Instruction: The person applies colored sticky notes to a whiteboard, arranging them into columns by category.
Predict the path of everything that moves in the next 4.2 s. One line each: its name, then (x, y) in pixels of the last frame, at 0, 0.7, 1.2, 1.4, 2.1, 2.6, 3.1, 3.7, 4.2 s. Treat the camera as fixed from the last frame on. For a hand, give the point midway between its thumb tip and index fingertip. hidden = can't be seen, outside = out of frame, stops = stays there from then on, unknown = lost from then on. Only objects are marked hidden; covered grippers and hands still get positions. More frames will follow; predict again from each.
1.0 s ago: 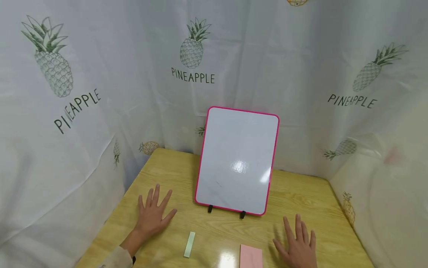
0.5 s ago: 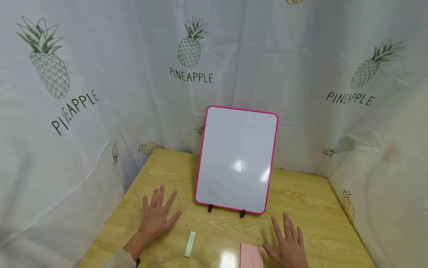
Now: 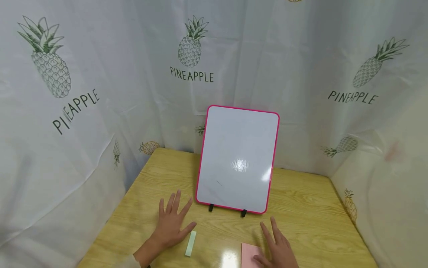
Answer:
pink square sticky note: (251, 255) (251, 255) (251, 255) (249, 254) (249, 251) (253, 254) (256, 248) (255, 242) (255, 239)
left hand: (194, 215) (237, 265) outside outside outside outside outside outside outside
right hand: (259, 245) (250, 267) (252, 265) (252, 263) (253, 264) (253, 258) (256, 251) (261, 245) (264, 241)

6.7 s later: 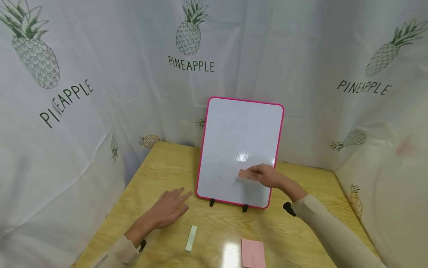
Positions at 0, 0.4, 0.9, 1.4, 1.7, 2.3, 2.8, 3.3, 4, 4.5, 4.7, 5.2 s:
pink square sticky note: (247, 175) (236, 145) (221, 124) (214, 120) (215, 124) (216, 125) (215, 128) (216, 126) (214, 129) (218, 129) stops
left hand: (190, 203) (179, 203) (180, 201) (179, 202) (180, 200) (189, 139) (207, 119) (212, 121) stops
right hand: (251, 175) (239, 147) (225, 125) (220, 123) (220, 128) (219, 132) (217, 134) (214, 133) (213, 129) (224, 130) (219, 130) (219, 131)

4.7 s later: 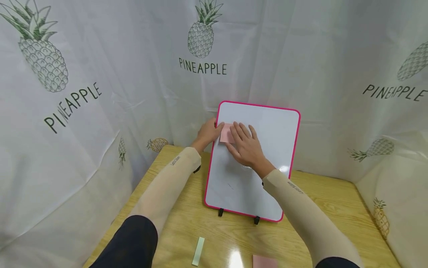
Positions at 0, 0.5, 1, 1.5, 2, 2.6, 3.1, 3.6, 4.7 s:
left hand: (222, 125) (222, 126) (218, 127) (201, 149) (197, 199) outside outside outside outside
right hand: (230, 136) (230, 136) (239, 144) (247, 177) (255, 215) (254, 262) outside outside outside

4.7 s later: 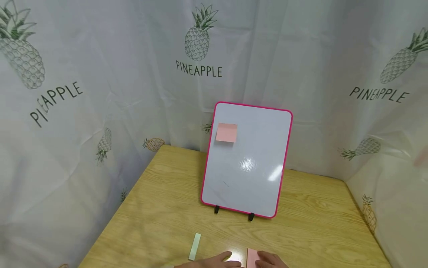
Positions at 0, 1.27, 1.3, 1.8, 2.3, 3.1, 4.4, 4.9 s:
pink square sticky note: (253, 258) (253, 259) (253, 259) (252, 257) (254, 257) (256, 254) (258, 249) (259, 248)
right hand: outside outside outside (255, 266) (257, 263) (259, 260) (262, 250) (263, 248)

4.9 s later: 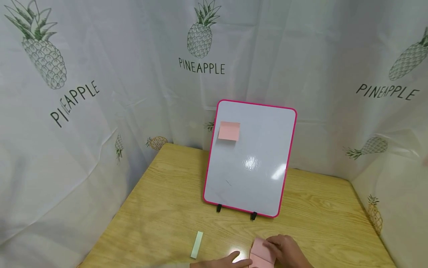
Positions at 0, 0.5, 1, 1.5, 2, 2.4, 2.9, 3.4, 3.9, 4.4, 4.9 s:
pink square sticky note: (263, 250) (264, 249) (264, 246) (264, 245) (271, 233) (271, 228) (261, 210) (253, 203) (249, 193) (243, 183) (234, 172)
left hand: outside outside outside outside outside outside outside outside (224, 223) (207, 205) (204, 201)
right hand: (266, 249) (268, 248) (268, 246) (268, 243) (277, 232) (276, 227) (264, 214) (257, 207) (254, 197) (248, 186) (239, 173)

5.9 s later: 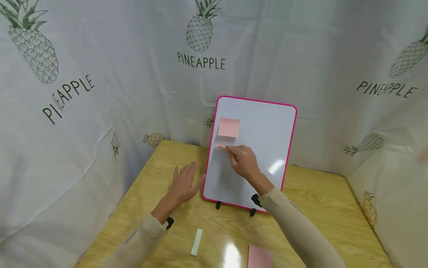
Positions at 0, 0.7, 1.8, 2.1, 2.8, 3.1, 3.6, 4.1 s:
pink square sticky note: (223, 147) (222, 151) (220, 155) (220, 157) (220, 158) stops
left hand: (203, 171) (203, 159) (201, 162) (201, 161) (213, 154) (214, 154) (213, 156) (215, 152)
right hand: (227, 151) (225, 154) (222, 161) (222, 162) (222, 164) (222, 165) (221, 166) (215, 169)

